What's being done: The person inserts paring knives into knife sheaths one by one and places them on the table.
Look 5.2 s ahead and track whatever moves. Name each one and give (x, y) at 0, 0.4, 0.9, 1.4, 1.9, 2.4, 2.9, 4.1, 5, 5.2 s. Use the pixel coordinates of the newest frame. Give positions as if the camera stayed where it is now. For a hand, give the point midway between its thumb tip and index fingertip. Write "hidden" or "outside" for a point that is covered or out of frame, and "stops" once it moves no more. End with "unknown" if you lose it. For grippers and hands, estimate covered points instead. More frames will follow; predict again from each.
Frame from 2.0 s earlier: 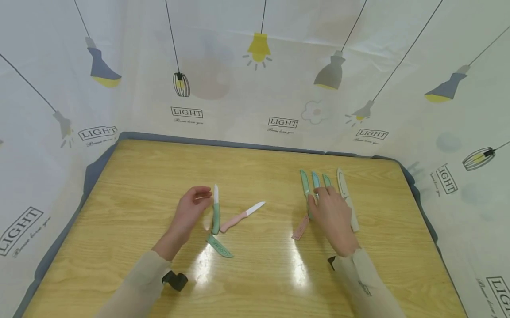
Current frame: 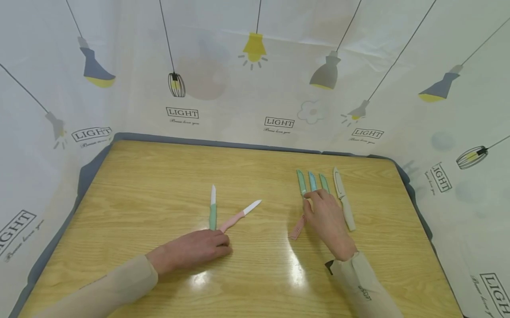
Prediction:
green knife sheath: hidden hidden (219, 230) (217, 215) (201, 209) (181, 214) stops
pink paring knife with white blade: (239, 216) (239, 216) (239, 216) (239, 216) (239, 216) (239, 216) (239, 216) (242, 215) (242, 203) (238, 220)
left hand: (228, 246) (229, 245) (230, 226) (217, 199) (203, 195) (183, 197) stops
right hand: (303, 197) (303, 197) (301, 198) (293, 199) (277, 200) (246, 197) (221, 201) (211, 210) (215, 207) (223, 203)

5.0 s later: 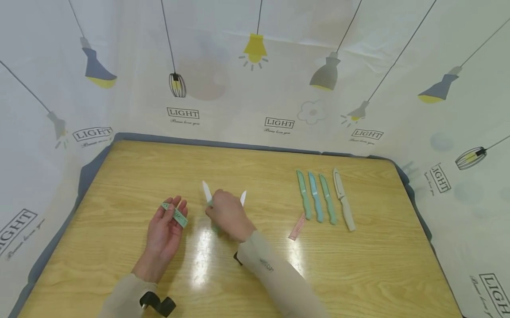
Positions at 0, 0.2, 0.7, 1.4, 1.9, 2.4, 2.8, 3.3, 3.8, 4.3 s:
green paring knife with white blade: (211, 205) (221, 202) (247, 211) (262, 225) (266, 231) (269, 230) (270, 230) (268, 229) (266, 227) (263, 225)
green knife sheath: (175, 213) (179, 212) (193, 210) (216, 209) (222, 208) (228, 207) (230, 205) (233, 204) stops
pink paring knife with white blade: (242, 201) (238, 218) stops
left hand: (177, 198) (180, 198) (193, 195) (215, 194) (221, 194) (227, 192) (228, 191) (231, 190) stops
right hand: (215, 207) (223, 203) (247, 207) (257, 219) (266, 227) (268, 227) (268, 227) (267, 226) (265, 225) (263, 222)

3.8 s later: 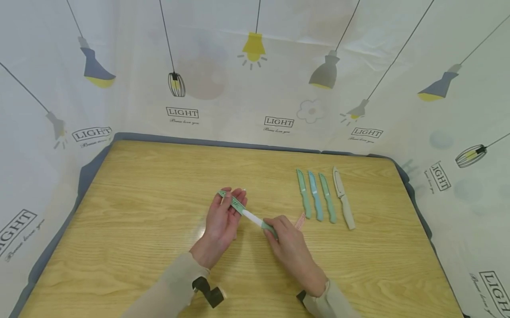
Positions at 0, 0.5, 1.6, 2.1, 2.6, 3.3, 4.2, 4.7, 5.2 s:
green paring knife with white blade: (265, 226) (263, 224) (260, 218) (259, 218) (272, 207) (290, 187) stops
green knife sheath: (233, 201) (236, 203) (246, 206) (244, 205) (259, 195) (285, 174) (288, 178) stops
left hand: (231, 188) (234, 190) (243, 194) (244, 192) (237, 195) (215, 195) (215, 199) (229, 198) (271, 203)
right hand: (265, 224) (262, 222) (260, 217) (259, 216) (273, 206) (289, 193) (289, 196) (295, 187) (314, 190)

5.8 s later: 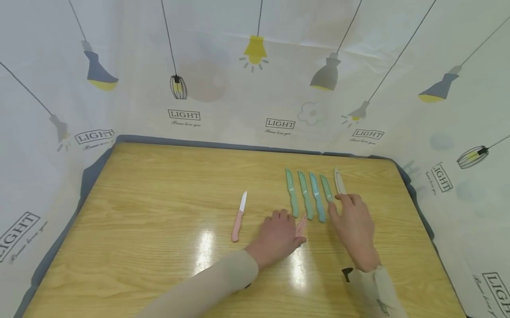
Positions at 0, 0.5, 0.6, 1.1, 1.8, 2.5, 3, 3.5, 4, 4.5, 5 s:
pink knife sheath: (301, 227) (303, 223) (303, 223) (302, 224) (281, 214) (248, 201) (227, 198) (213, 202) (208, 203) (203, 204) (202, 204)
left hand: (296, 227) (296, 229) (294, 227) (290, 230) (275, 218) (252, 203) (236, 197) (222, 195) (216, 194) (211, 194) (209, 195)
right hand: (330, 198) (337, 198) (337, 198) (336, 199) (325, 200) (293, 201) (274, 205) (255, 209) (246, 210) (241, 209) (246, 218)

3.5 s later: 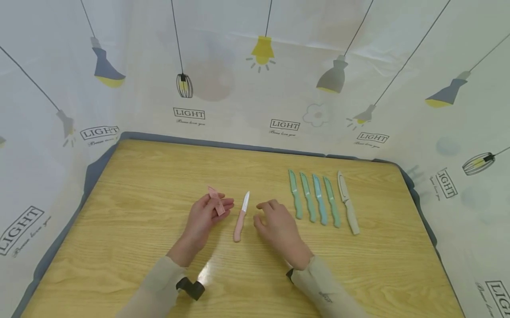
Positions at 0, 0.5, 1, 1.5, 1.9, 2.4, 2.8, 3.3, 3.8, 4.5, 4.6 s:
pink paring knife with white blade: (241, 216) (241, 216) (242, 216) (241, 216) (243, 218) (242, 219) (257, 219) (275, 217) (276, 222) (269, 229) (269, 229)
pink knife sheath: (217, 201) (211, 202) (206, 203) (205, 203) (204, 203) (203, 202) (205, 201) (214, 200) (224, 198) (232, 197) (233, 197)
left hand: (225, 194) (218, 194) (213, 193) (212, 194) (211, 193) (210, 193) (212, 191) (220, 191) (230, 189) (236, 187) (237, 187)
right hand: (258, 209) (248, 211) (243, 209) (248, 218) (244, 215) (245, 215) (258, 216) (271, 216) (271, 219) (264, 228) (264, 228)

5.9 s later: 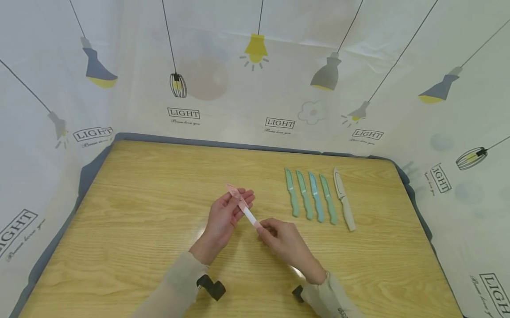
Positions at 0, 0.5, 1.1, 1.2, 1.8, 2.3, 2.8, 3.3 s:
pink paring knife with white blade: (258, 226) (258, 225) (258, 224) (258, 223) (257, 222) (258, 220) (269, 200) (276, 193)
pink knife sheath: (238, 199) (240, 199) (244, 201) (245, 202) (248, 205) (247, 204) (263, 185) (273, 178)
left hand: (244, 190) (246, 191) (250, 194) (251, 195) (253, 197) (252, 195) (238, 195) (237, 198)
right hand: (257, 225) (257, 223) (256, 222) (256, 221) (256, 220) (260, 221) (269, 205) (275, 197)

